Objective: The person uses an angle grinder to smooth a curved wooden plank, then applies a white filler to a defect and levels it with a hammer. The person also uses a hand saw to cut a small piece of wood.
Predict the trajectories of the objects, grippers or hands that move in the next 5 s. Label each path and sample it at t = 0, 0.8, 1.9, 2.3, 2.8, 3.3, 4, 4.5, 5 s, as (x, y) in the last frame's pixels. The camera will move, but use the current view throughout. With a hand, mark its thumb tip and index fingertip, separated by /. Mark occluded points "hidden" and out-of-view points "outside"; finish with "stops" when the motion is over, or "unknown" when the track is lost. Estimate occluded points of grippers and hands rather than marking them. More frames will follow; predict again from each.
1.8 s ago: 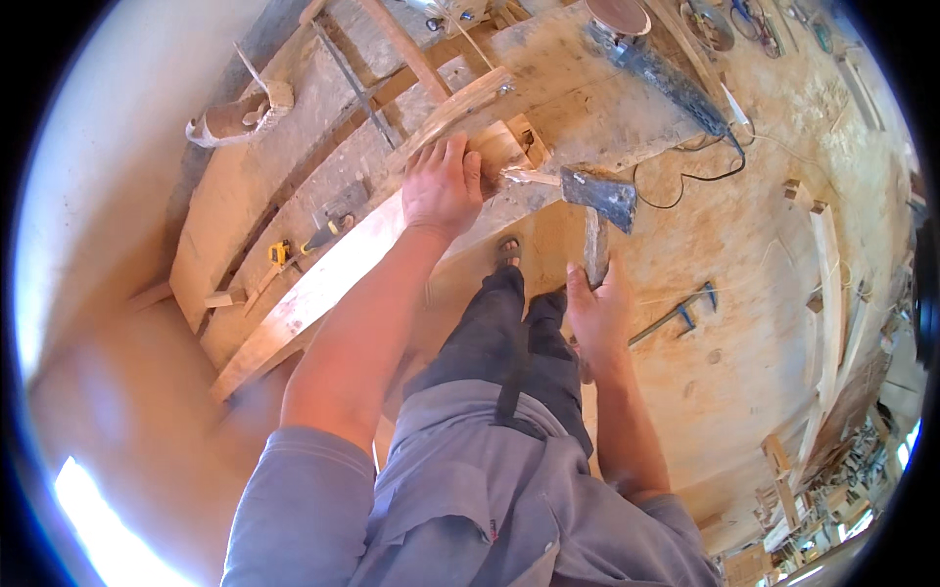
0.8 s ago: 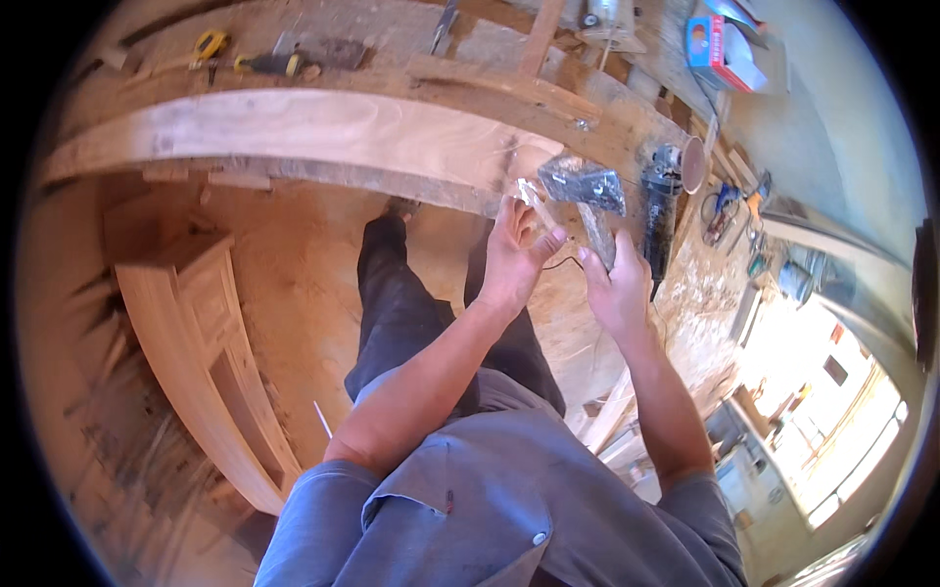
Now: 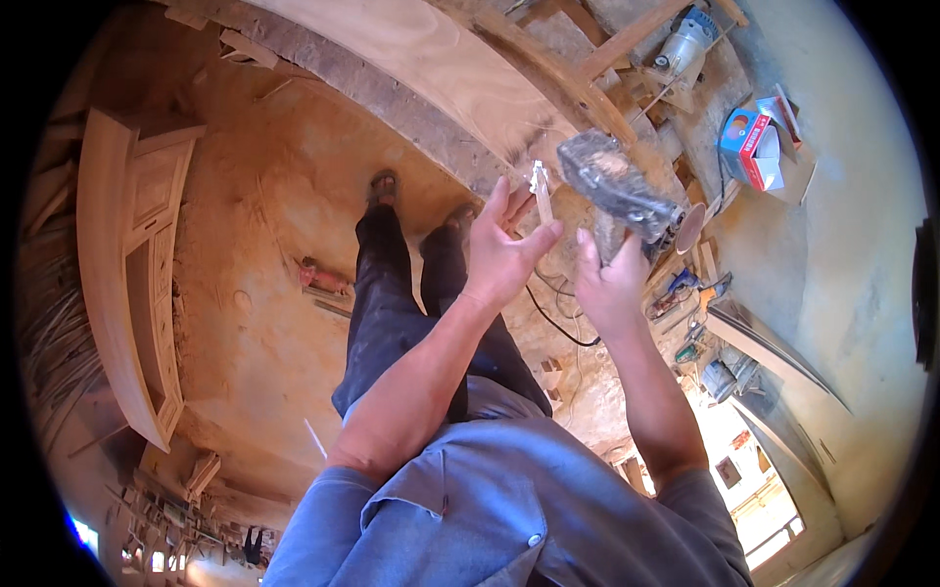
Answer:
hammer with dark metal head and wooden handle: (611, 198) (589, 305) (596, 187) (604, 190) (614, 196) stops
wooden frame saw: (632, 35) (632, 35) (632, 35) (632, 35) (630, 12) outside (278, 356) (196, 539) (305, 580)
long curved wooden plank: (404, 41) (345, 12) (332, 5) (361, 21) (361, 21) (361, 21) (361, 21) (365, 16) (399, 30)
left hand: (559, 228)/(502, 182) (522, 69)/(506, 52) (503, 80)/(486, 67) (509, 60)/(510, 36) (617, 44)/(600, 37) outside (273, 313)/(269, 316) (388, 27)/(445, 2) (386, 30)/(436, 13)
right hand: (578, 232)/(597, 216) (570, 316)/(578, 295) (590, 241)/(600, 233) (610, 151)/(621, 153) (484, 88)/(515, 95) outside/(416, 14) (165, 168)/(158, 195) (118, 224)/(118, 219) (176, 140)/(172, 129)

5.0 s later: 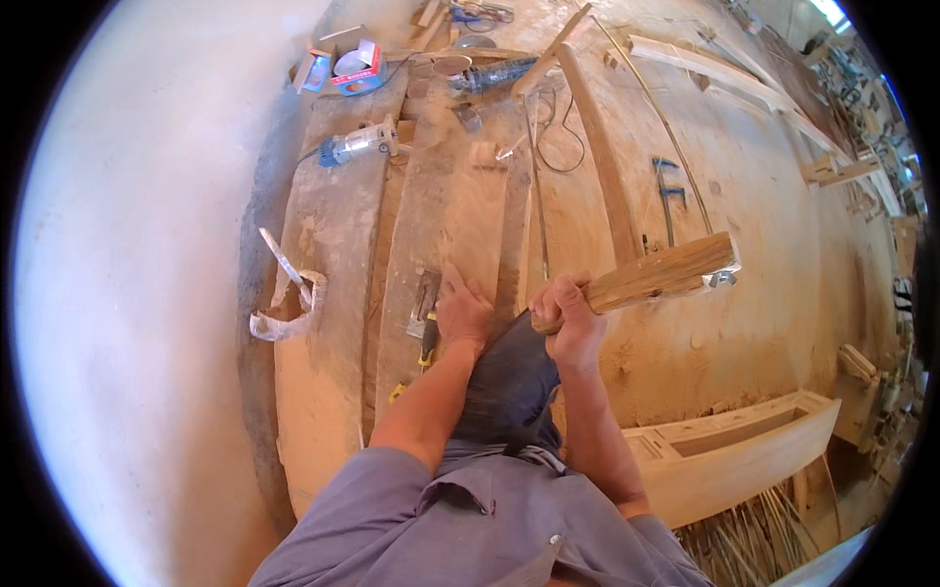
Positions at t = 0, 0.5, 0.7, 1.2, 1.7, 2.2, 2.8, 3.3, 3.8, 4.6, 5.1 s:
wooden frame saw: (602, 154) (520, 146) (514, 143) (501, 141) (519, 148) (531, 148) (539, 161) (546, 156) (543, 165) (561, 184) (570, 167)
left hand: (472, 280)/(448, 265) (480, 278)/(465, 256) (504, 277)/(515, 251) (505, 305)/(534, 276) (519, 316)/(538, 291) (537, 279)/(546, 260) (523, 300)/(537, 289) (526, 247)/(533, 251) (512, 281)/(528, 279) (517, 288)/(530, 284) (521, 256)/(532, 259)
right hand: (563, 278)/(562, 294) (526, 275)/(521, 293) (527, 293)/(521, 305) (507, 304)/(508, 304) (525, 315)/(520, 307) (532, 290)/(535, 291) (520, 295)/(522, 288) (520, 259)/(516, 257) (514, 281)/(510, 280) (514, 283)/(512, 280) (515, 262)/(515, 263)

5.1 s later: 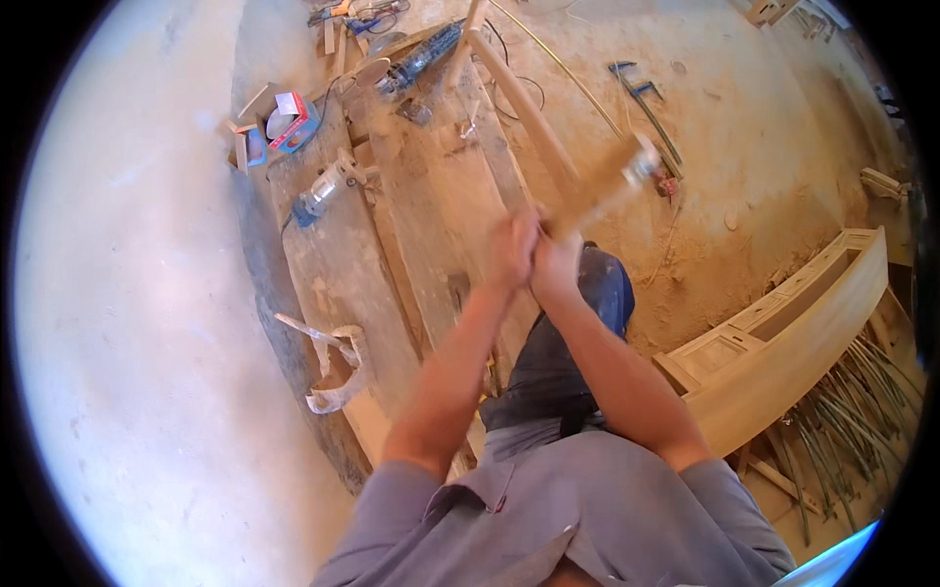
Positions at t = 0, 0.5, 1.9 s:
wooden frame saw: (532, 117) (530, 138) (484, 87)
long curved wooden plank: (482, 242) (482, 242) (513, 330)
left hand: (530, 225)/(542, 222) (533, 238)/(543, 239) (523, 256)/(483, 248)
right hand: (527, 232)/(528, 232) (524, 243)/(524, 248) (643, 175)/(655, 168)

